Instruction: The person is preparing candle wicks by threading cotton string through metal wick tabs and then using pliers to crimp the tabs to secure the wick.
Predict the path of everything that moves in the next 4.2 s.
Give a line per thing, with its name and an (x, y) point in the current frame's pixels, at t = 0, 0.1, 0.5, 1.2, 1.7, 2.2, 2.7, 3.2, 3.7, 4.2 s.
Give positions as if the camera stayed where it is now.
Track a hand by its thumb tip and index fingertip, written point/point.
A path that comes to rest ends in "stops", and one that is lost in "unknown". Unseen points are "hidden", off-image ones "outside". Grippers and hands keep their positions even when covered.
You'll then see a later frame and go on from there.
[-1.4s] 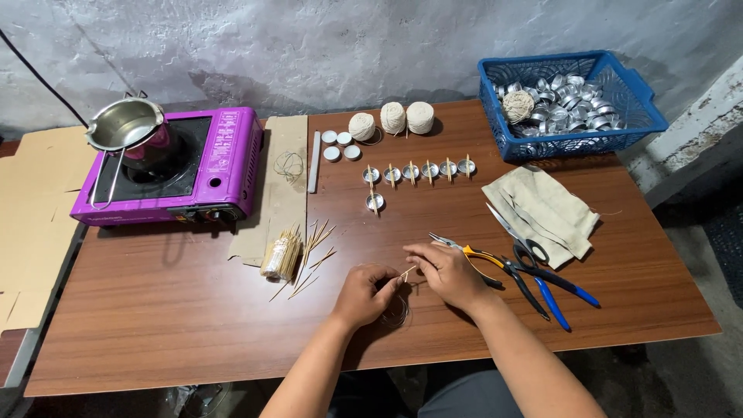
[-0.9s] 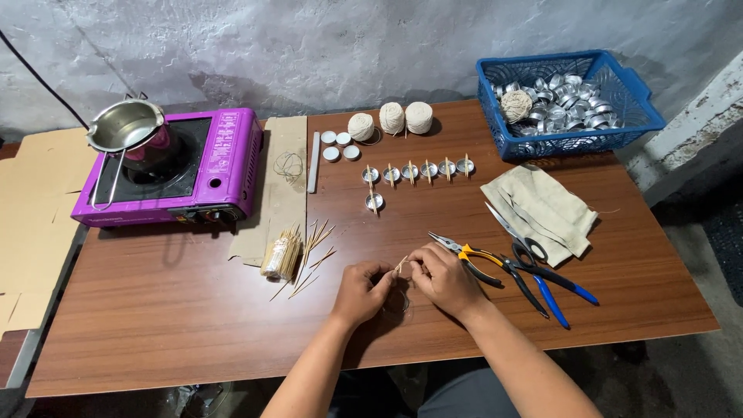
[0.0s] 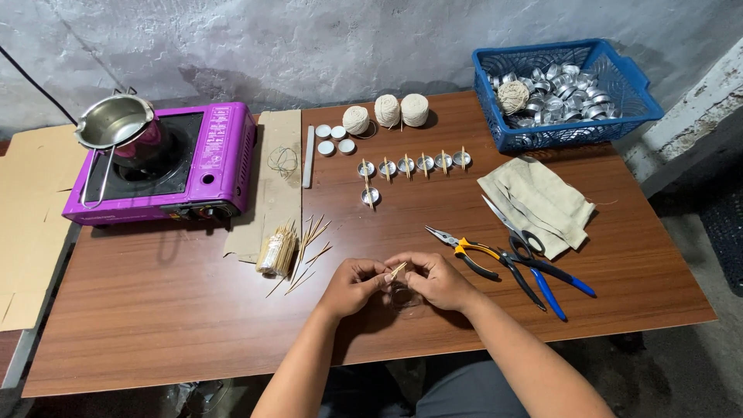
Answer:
coil of thin wire: (405, 295) (406, 296) (396, 299) (413, 292) (424, 300) (420, 300) (423, 304) stops
right hand: (408, 280)/(386, 267) (405, 275)/(383, 262) (405, 268)/(391, 266) (405, 259)/(394, 263) (400, 257)/(393, 262) (399, 264)/(395, 270) stops

